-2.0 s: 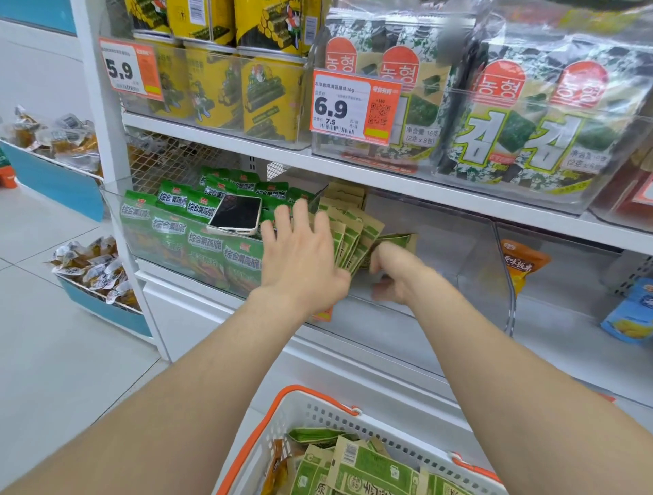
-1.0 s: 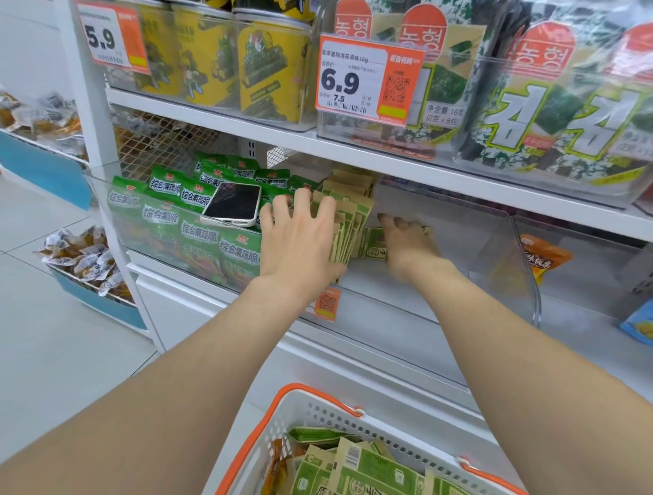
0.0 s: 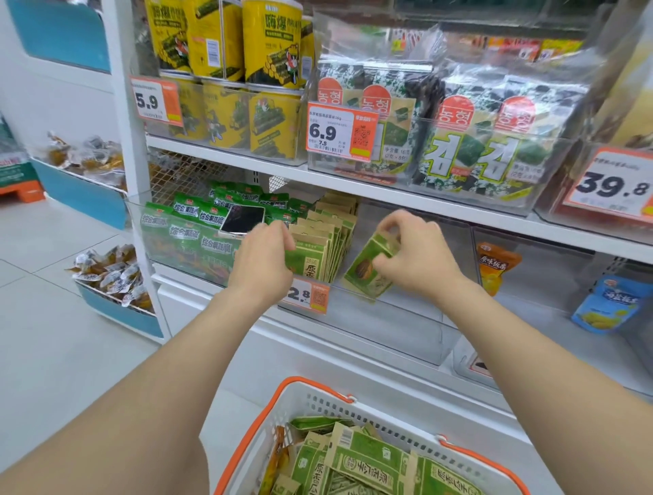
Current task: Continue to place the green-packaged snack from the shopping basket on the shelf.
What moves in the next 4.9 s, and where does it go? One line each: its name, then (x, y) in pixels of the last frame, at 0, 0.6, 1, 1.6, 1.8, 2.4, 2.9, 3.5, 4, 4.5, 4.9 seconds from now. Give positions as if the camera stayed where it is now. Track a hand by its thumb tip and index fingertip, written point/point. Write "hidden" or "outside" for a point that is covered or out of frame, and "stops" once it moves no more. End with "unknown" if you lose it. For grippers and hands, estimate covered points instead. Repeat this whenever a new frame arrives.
green sunflower seed packet: (370, 265) (309, 252) (311, 251) (327, 250) (323, 242) (310, 252) (320, 256) hidden hidden hidden (297, 263)
left hand: (272, 272)/(289, 248) (281, 277)/(292, 262) (286, 270)/(281, 235) (334, 262)/(304, 228) (328, 255)/(297, 227) (326, 263)/(319, 232) (320, 267)/(315, 240) (330, 258)/(309, 220) (331, 259)/(320, 217) (328, 265)/(329, 245) (369, 367)/(369, 364)
right hand: (381, 258)/(378, 237) (323, 242)/(311, 219) (320, 247)/(314, 225) (345, 238)/(331, 239) (334, 212)/(309, 223) (342, 237)/(322, 240) (344, 241)/(327, 239) (348, 229)/(322, 234) (345, 224)/(317, 238) (372, 277)/(363, 284) (410, 410)/(405, 407)

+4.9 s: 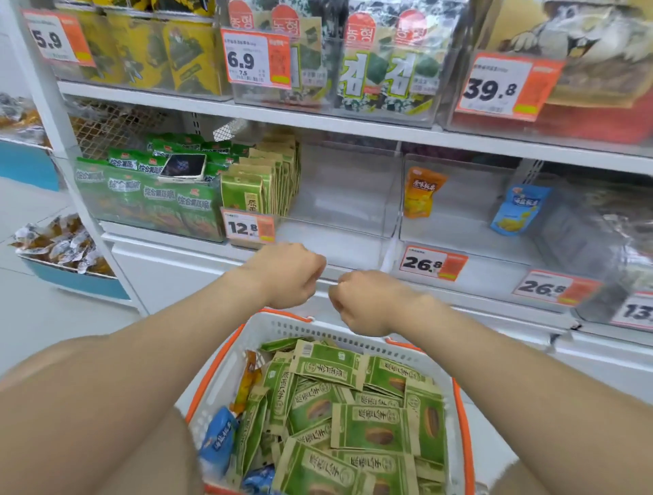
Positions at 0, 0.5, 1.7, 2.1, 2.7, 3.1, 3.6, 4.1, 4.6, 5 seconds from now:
green sunflower seed packet: (374, 428) (373, 428) (303, 334) (314, 242) (319, 169) (312, 163) stops
left hand: (311, 276)/(313, 276) (335, 386)/(329, 387) (320, 281)/(316, 294) (288, 199)/(289, 219) (277, 197)/(255, 163) (276, 188)/(261, 167) (277, 189)/(260, 166) (272, 207)/(237, 158) (252, 203)/(251, 154) (252, 201)/(258, 159)
right hand: (348, 305)/(346, 306) (373, 438)/(377, 413) (323, 332)/(319, 321) (322, 239)/(322, 232) (325, 176)/(336, 167) (318, 170)/(341, 154) (318, 172)/(333, 163) (313, 213)/(314, 217) (298, 207)/(285, 200) (277, 203)/(267, 190)

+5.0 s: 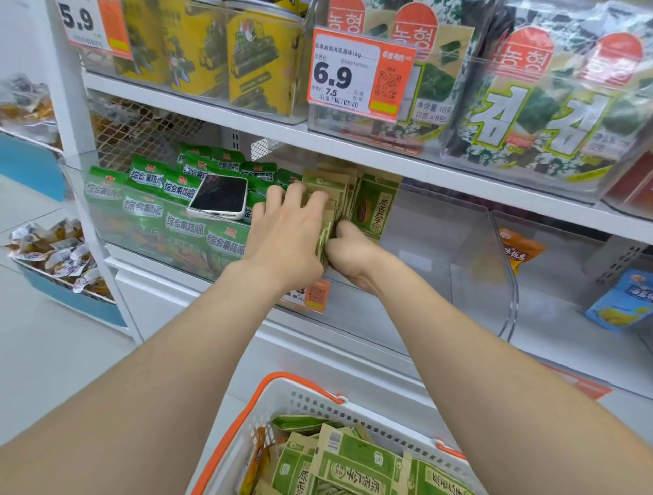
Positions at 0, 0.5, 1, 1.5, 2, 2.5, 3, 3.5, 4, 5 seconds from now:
green sunflower seed packet: (356, 462) (356, 462) (356, 462) (349, 456) (336, 426) (387, 357) (388, 302) (388, 226) (372, 208) (372, 209)
left hand: (305, 256)/(319, 200) (303, 256)/(330, 203) (343, 410)/(329, 393) (356, 436)/(350, 422) (344, 471)/(351, 413) (383, 317)/(403, 338) (358, 258)/(343, 295) (331, 264)/(325, 214) (327, 247)/(318, 210) (349, 265)/(350, 233)
right hand: (328, 254)/(317, 234) (362, 259)/(341, 256) (384, 426)/(379, 432) outside/(361, 441) (356, 419)/(369, 442) (431, 312)/(412, 333) (422, 292)/(407, 294) (402, 227)/(414, 224) (390, 216)/(401, 213) (373, 255)/(351, 245)

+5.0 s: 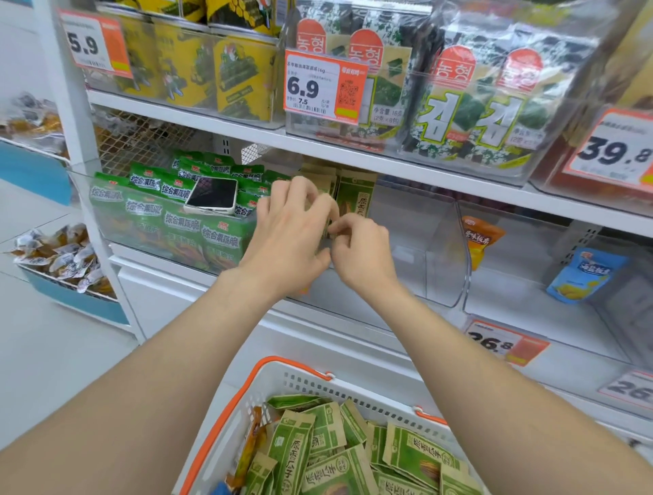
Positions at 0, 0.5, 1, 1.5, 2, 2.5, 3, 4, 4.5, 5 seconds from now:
green sunflower seed packet: (336, 477) (336, 477) (336, 477) outside (336, 410) (334, 386) (369, 259) (348, 212) stops
left hand: (325, 248)/(325, 220) (333, 375)/(333, 365) (339, 400)/(333, 383) (319, 392)/(327, 388) (307, 411)/(311, 359) (332, 331)/(332, 325) (312, 237)/(313, 232) (315, 247)/(301, 205) (320, 249)/(321, 215) (360, 423)/(349, 410)
right hand: (348, 240)/(329, 233) (355, 405)/(346, 404) outside/(339, 444) (353, 487)/(352, 474) (363, 419)/(345, 396) (342, 369)/(330, 378) (376, 238)/(380, 234) (355, 213)/(374, 206) (366, 231)/(353, 241) (403, 408)/(395, 414)

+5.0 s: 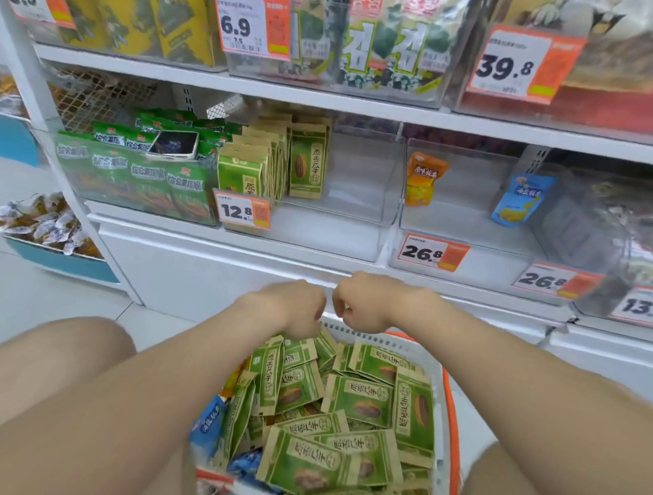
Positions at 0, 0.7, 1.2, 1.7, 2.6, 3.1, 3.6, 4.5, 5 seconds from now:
green sunflower seed packet: (309, 464) (315, 471) (330, 370) (332, 291) (322, 193) (309, 168) (305, 160) (308, 162) (305, 176)
left hand: (316, 325)/(310, 319) (314, 474)/(328, 433) (336, 353)/(336, 344) (303, 241)/(303, 262) (275, 154)/(273, 168) (271, 170)/(258, 139) (273, 176)/(260, 147) (278, 176)/(262, 146) (275, 165)/(273, 148)
right hand: (351, 310)/(346, 317) (363, 362)/(353, 363) (365, 339)/(365, 341) (334, 303)/(335, 298) (336, 186)/(327, 188) (319, 170)/(328, 160) (296, 169)/(329, 152) (297, 170)/(340, 160) (309, 169)/(318, 173)

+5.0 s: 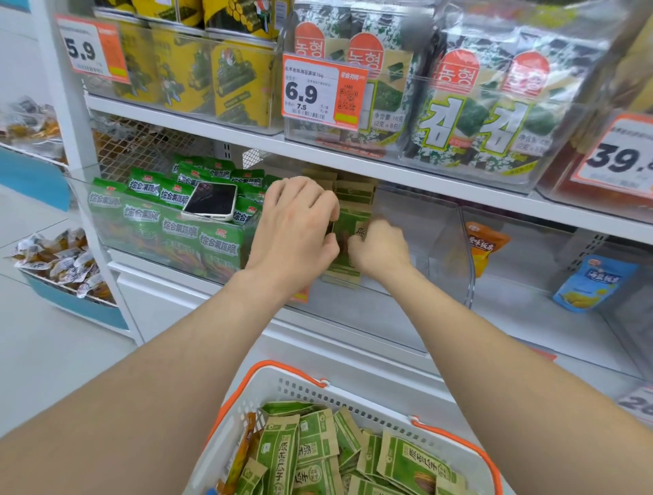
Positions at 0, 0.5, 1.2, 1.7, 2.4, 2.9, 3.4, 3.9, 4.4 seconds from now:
green sunflower seed packet: (348, 241) (348, 291) (348, 291) (348, 291) (348, 291) (348, 291) (348, 291) (348, 291) (344, 281)
green sunflower seed packet: outside outside outside outside (355, 429) (389, 299) (358, 256) (345, 264) (350, 237)
left hand: (324, 237)/(325, 220) (347, 398)/(336, 392) outside (346, 465)/(338, 473) (348, 332)/(338, 359) (313, 241)/(312, 240) (314, 237)/(311, 218) (314, 236)/(308, 223) (309, 235)/(306, 224)
right hand: (355, 236)/(364, 240) (406, 396)/(407, 407) outside outside (363, 417)/(355, 409) (387, 270)/(379, 287) (343, 249)/(364, 254) (332, 286)/(343, 273) (332, 261)/(351, 244)

